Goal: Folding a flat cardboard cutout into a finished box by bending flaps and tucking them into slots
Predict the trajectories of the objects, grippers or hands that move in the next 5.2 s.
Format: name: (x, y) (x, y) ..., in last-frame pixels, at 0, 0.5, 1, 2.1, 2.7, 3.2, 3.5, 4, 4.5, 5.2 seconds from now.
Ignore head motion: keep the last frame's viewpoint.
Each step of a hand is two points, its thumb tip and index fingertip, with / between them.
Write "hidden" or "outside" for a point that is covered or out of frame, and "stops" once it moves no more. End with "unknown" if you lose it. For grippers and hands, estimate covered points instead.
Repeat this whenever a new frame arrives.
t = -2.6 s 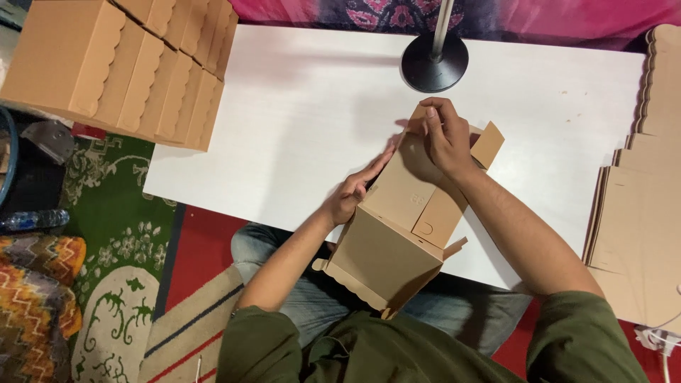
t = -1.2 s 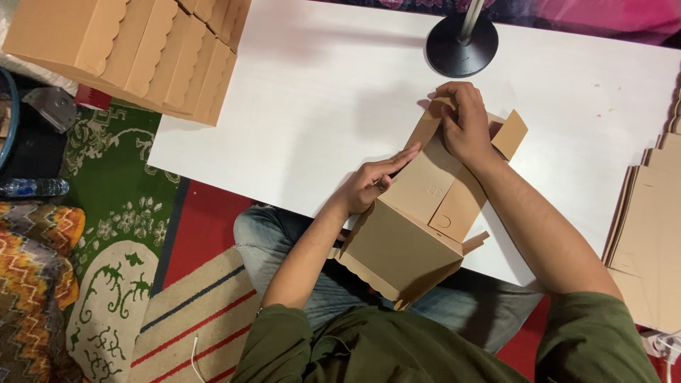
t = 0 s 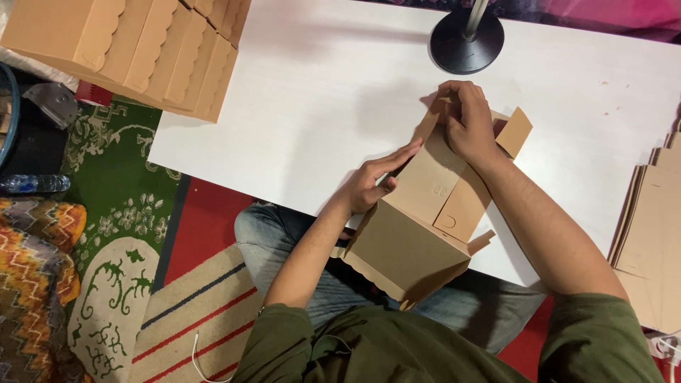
brown cardboard box with scalloped lid: (426, 212) (428, 212) (430, 210) (424, 212) (354, 134) (353, 125) (360, 131) (386, 143) (392, 139) (388, 136)
left hand: (399, 181)/(421, 146) (394, 181)/(425, 158) (400, 184)/(425, 153) (379, 187)/(384, 164) (344, 89)/(358, 71) (338, 177)/(341, 162) (341, 188)/(330, 165) (336, 157)/(338, 151) (338, 149)/(341, 147) (334, 139)/(334, 139)
right hand: (451, 109)/(441, 90) (450, 110)/(440, 89) (453, 111)/(441, 90) (451, 120)/(426, 99) (436, 128)/(420, 118) (423, 153)/(418, 138) (433, 184)/(435, 176) (407, 246)/(422, 235) (393, 194)/(394, 186) (384, 213)/(388, 208)

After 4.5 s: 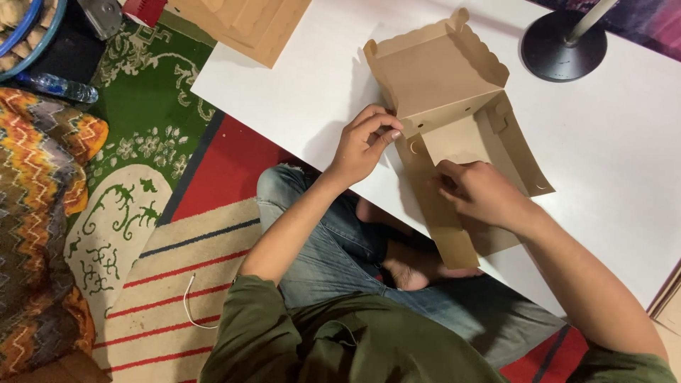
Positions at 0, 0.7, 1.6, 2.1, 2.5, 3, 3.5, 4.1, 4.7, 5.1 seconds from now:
left hand: (399, 129)/(403, 128) (393, 118)/(393, 117) (392, 129)/(396, 127) (391, 123)/(392, 120) (396, 124)/(396, 118) (391, 138)/(400, 131) (410, 163)/(393, 137) (409, 162)/(397, 167) (394, 166)/(394, 178) (399, 160)/(398, 172)
right hand: (438, 191)/(441, 182) (426, 208)/(431, 204) (458, 205)/(448, 193) (419, 224)/(422, 215) (416, 226)/(418, 220) (425, 215)/(436, 208) (429, 201)/(440, 190) (430, 174)/(422, 148) (425, 173)/(423, 167) (422, 178)/(423, 172)

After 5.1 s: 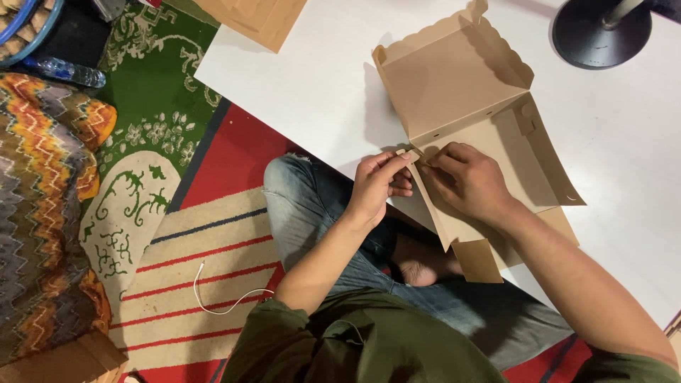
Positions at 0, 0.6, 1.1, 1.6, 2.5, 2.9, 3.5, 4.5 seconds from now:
left hand: (409, 155)/(407, 167) (413, 154)/(408, 166) (410, 155)/(405, 167) (412, 155)/(406, 169) (403, 153)/(408, 165) (404, 158)/(407, 169) (412, 156)/(410, 166) (419, 154)/(411, 147)
right hand: (432, 174)/(434, 168) (429, 170)/(431, 167) (423, 170)/(427, 171) (432, 173)/(434, 165) (436, 178)/(423, 163) (436, 178)/(422, 165) (437, 177)/(424, 163) (439, 181)/(419, 157)

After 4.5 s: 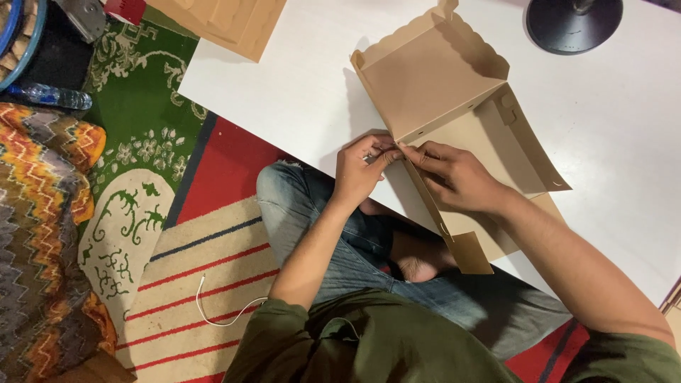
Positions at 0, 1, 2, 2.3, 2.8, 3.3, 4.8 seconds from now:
brown cardboard box with scalloped lid: (462, 131) (460, 129) (484, 125) stops
left hand: (402, 148)/(394, 142) (389, 153)/(392, 139) (400, 150)/(406, 142) (401, 151)/(409, 140) (400, 152)/(409, 140) (402, 151)/(409, 140) (409, 148)/(408, 140)
right hand: (424, 173)/(402, 151) (418, 169)/(404, 155) (434, 153)/(430, 139) (436, 153)/(432, 143) (439, 151)/(430, 142) (442, 155)/(431, 144) (440, 158)/(435, 158)

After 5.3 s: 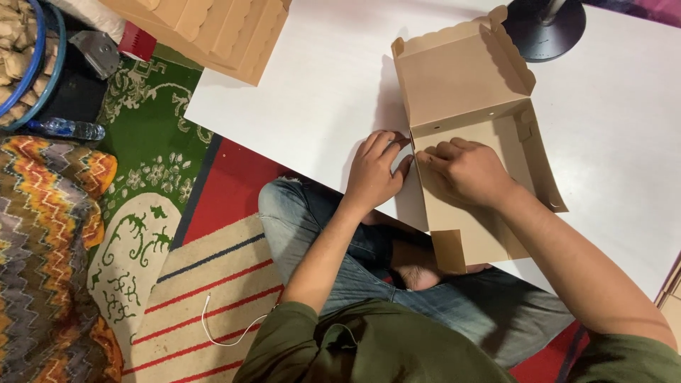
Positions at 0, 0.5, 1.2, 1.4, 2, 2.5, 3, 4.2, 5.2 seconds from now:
brown cardboard box with scalloped lid: (475, 132) (474, 130) (460, 99) (459, 100) (458, 99) (459, 99) (457, 99) (455, 99) (453, 96)
left hand: (412, 157)/(404, 149) (413, 159)/(410, 141) (408, 156)/(408, 136) (408, 157)/(408, 136) (408, 156)/(407, 136) (408, 156)/(406, 137) (407, 156)/(403, 139) (406, 156)/(404, 137) (402, 176)/(398, 150)
right hand: (431, 165)/(425, 158) (445, 175)/(442, 167) (443, 162)/(418, 144) (441, 162)/(418, 152) (438, 168)/(436, 164) (440, 176)/(433, 171) (439, 165)/(431, 169) (427, 163)/(422, 166) (435, 163)/(422, 160)

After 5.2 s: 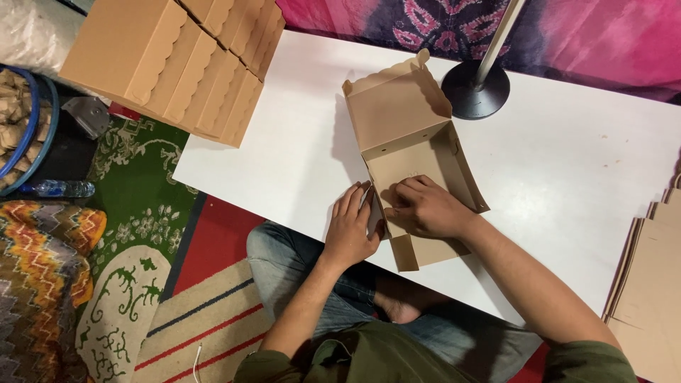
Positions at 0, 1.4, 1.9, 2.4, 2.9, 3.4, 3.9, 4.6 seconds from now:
right hand: (402, 215)/(391, 213) (399, 224)/(398, 226) (405, 220)/(405, 221) (406, 220)/(405, 222) (411, 227)/(403, 229) (410, 228)/(400, 232) (418, 233)/(404, 237) (407, 215)/(395, 216)

